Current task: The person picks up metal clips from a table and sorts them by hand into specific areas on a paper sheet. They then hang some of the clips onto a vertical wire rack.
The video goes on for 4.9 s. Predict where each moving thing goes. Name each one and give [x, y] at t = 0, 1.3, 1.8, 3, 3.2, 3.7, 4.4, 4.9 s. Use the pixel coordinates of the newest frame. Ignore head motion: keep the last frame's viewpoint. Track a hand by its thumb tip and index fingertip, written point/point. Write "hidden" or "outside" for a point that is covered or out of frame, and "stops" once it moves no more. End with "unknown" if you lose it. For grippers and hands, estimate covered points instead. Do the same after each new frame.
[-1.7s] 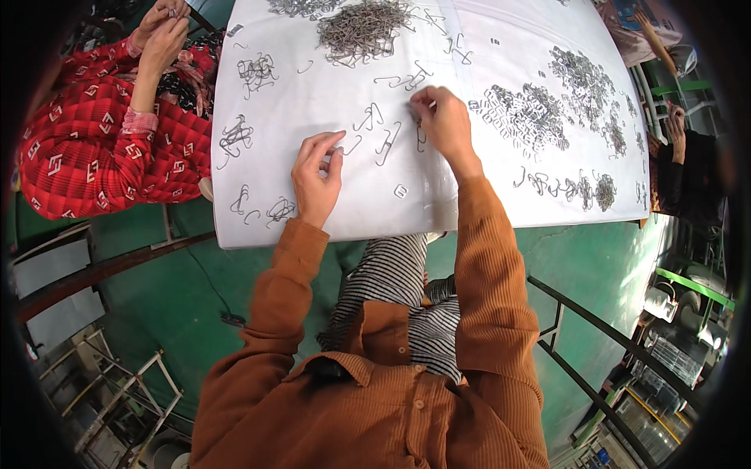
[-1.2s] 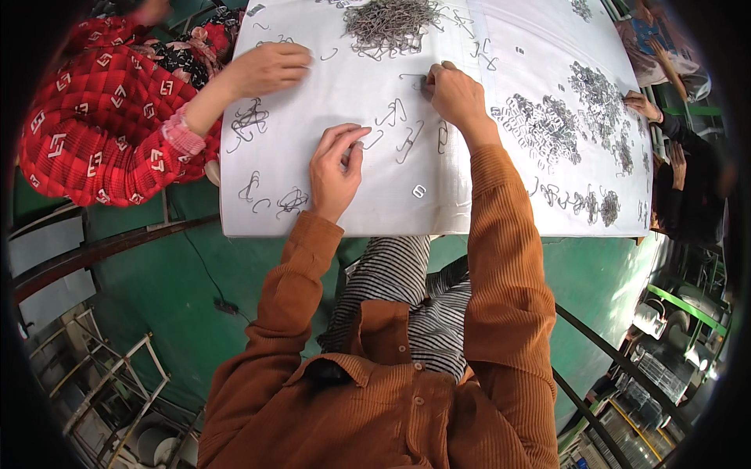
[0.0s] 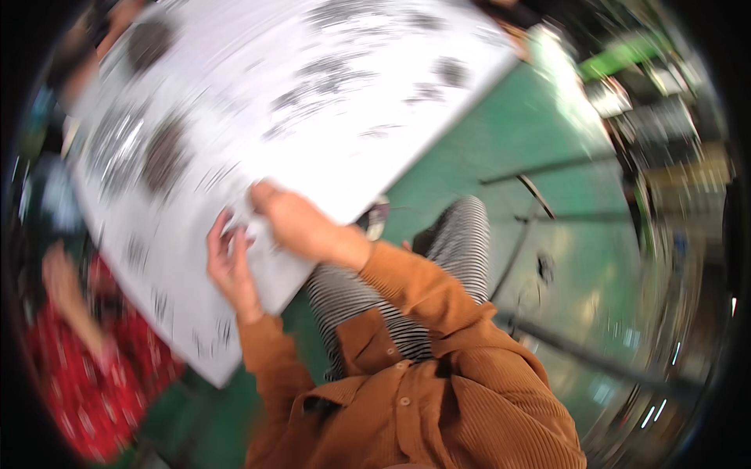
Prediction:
bent wire hook: hidden [680, 384] [699, 351] stops
left hand: [238, 231]/[229, 215] [694, 336]/[696, 335] unknown
right hand: [270, 217]/[261, 206] [681, 387]/[681, 382] [695, 354]/[697, 348] stops

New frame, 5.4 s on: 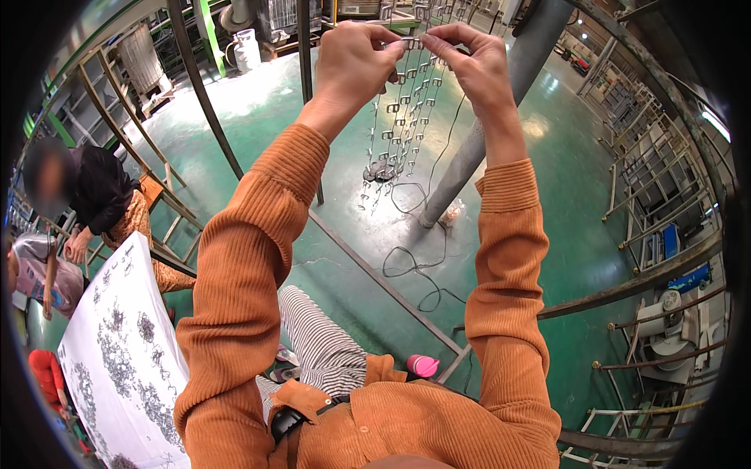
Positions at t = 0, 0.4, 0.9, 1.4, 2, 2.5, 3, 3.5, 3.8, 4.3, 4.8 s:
bent wire hook: [419, 40] [417, 39] hidden hidden [168, 364] [244, 467] outside hidden hidden hidden hidden
left hand: [406, 43]/[401, 43] [409, 46]/[405, 48] [405, 45]/[395, 46] [231, 402]/[225, 388] outside [247, 468]/[243, 464] outside outside outside outside outside
right hand: [422, 40]/[422, 35] [420, 38]/[421, 34] [443, 43]/[443, 36] [371, 331]/[371, 320] [173, 369]/[175, 374] [242, 464]/[236, 468] [258, 466]/[254, 468] [258, 455]/[255, 458] [266, 434]/[262, 435] [263, 435]/[260, 437] [234, 466]/outside

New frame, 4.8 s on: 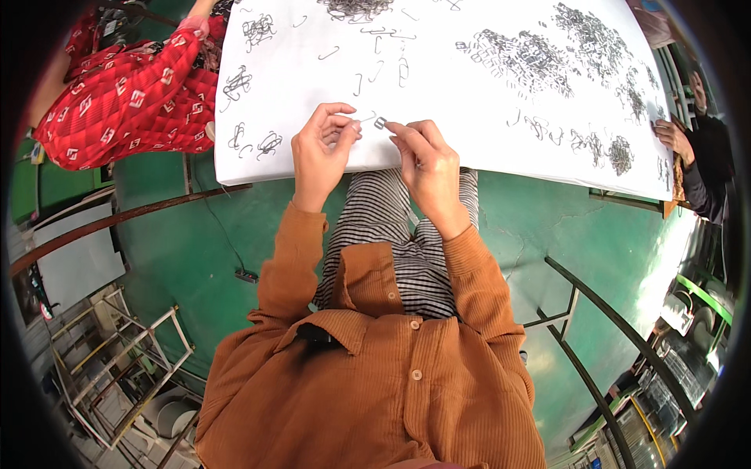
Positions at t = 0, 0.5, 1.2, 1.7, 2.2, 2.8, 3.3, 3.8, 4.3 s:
square metal buckle: [380, 122] [380, 122] [387, 118] [413, 130] [425, 133] [479, 132] [489, 137] hidden hidden
bent wire hook: [367, 117] [396, 134] [428, 121] [433, 115] [452, 113] [514, 127] [527, 127] [524, 154] [495, 176]
handful of metal buckles: [483, 47] [483, 47] [483, 47] [483, 47] [483, 47] [483, 47] [483, 47] [488, 44] [453, 78]
left hand: [354, 124]/[352, 113] [379, 135]/[373, 125] [391, 121]/[387, 110] [402, 128]/[403, 121] [415, 133]/[415, 126] [467, 129]/[466, 124] [476, 138]/[476, 130] [512, 55]/[512, 39] [446, 126]/[459, 107]
right hand: [403, 144]/[391, 126] [407, 145]/[407, 138] [423, 130]/[422, 130] [421, 128]/[422, 127] [436, 124]/[436, 123] [483, 136]/[485, 137] [495, 134]/[496, 135] [505, 161]/[509, 164] [484, 182]/[488, 184]

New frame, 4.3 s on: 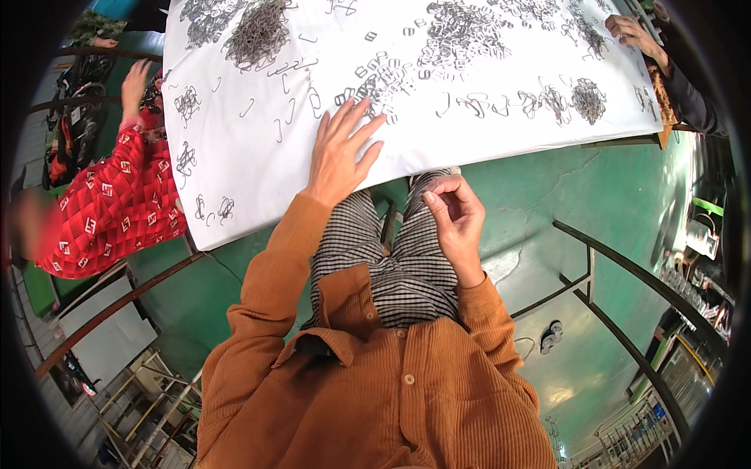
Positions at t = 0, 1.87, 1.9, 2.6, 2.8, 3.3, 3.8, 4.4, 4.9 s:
bent wire hook: [422, 191] [276, 185] [275, 184] hidden hidden hidden hidden hidden hidden
bent wire hook: [278, 130] [278, 130] [278, 130] [278, 130] [290, 121] [280, 143] [286, 161] [383, 239] [346, 220]
square metal buckle: hidden [262, 184] [262, 183] [243, 191] [233, 185] [251, 173] [286, 170] hidden hidden
square metal buckle: hidden hidden hidden hidden hidden hidden hidden [354, 114] [326, 184]
left hand: [377, 143]/[383, 118] [258, 190]/[255, 181] [257, 190]/[254, 181] [237, 196]/[236, 187] [229, 191]/[226, 180] [248, 180]/[241, 165] [282, 178]/[274, 162] [361, 118]/[356, 105] [320, 187]/[319, 180]
right hand: [426, 193]/[432, 194] [285, 187]/[286, 186] [285, 187]/[287, 185] [279, 168]/[283, 159] [293, 124]/[302, 119] [286, 150]/[289, 145] [291, 161]/[295, 156] [394, 238]/[395, 235] [357, 214]/[358, 212]

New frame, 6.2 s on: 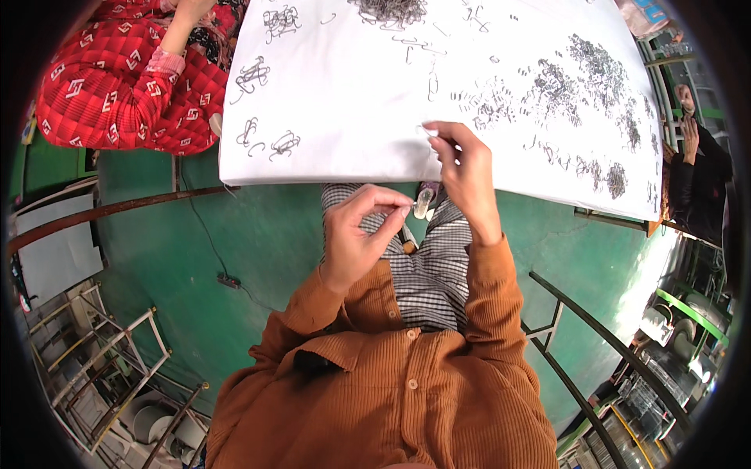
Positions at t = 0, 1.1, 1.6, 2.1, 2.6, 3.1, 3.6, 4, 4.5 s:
bent wire hook: [424, 129] [448, 220] [449, 220] [419, 185] hidden hidden hidden hidden hidden
square metal buckle: [454, 96] [454, 96] [430, 137] [417, 179] [416, 192] [424, 205] [419, 209] [421, 213] [432, 224]
left hand: [400, 210]/[403, 200] [428, 133]/[431, 125] [422, 137]/[423, 133] [404, 183]/[404, 174] [403, 197]/[406, 187] [412, 212]/[415, 203] [403, 211]/[406, 202] [405, 214]/[408, 206] [414, 223]/[419, 215]
right hand: [435, 139]/[431, 130] [444, 223]/[450, 220] [443, 220]/[451, 217] [420, 188]/[425, 184] [433, 92]/[431, 81] [418, 86]/[419, 81] [493, 107]/[494, 86] [620, 181]/[619, 179] [602, 184]/[601, 182]

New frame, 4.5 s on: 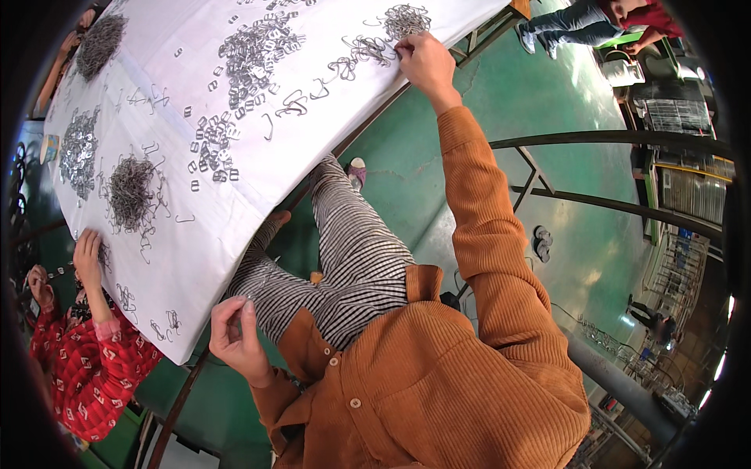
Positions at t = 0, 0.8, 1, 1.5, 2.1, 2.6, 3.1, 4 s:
square metal buckle: [250, 299] [250, 292] [244, 290] [232, 290] [232, 289] hidden hidden hidden
bent wire hook: [185, 219] [185, 221] [201, 241] [236, 258] [237, 277] [239, 286] [233, 290] hidden
square metal buckle: hidden hidden hidden hidden hidden hidden [209, 246] [216, 287]
left hand: [247, 305]/[241, 300] [262, 291]/[257, 286] [258, 287]/[252, 282] [243, 286]/[237, 278] [246, 286]/[238, 283] [193, 210]/[186, 205] [210, 250]/[206, 250] [220, 296]/[210, 289]
right hand: [400, 46]/[399, 45] [196, 218]/[195, 214] [211, 230]/[205, 232] [245, 255]/[244, 253] [242, 270]/[241, 267] [249, 274]/[245, 274] [243, 279]/[238, 279] [186, 199]/[174, 194]

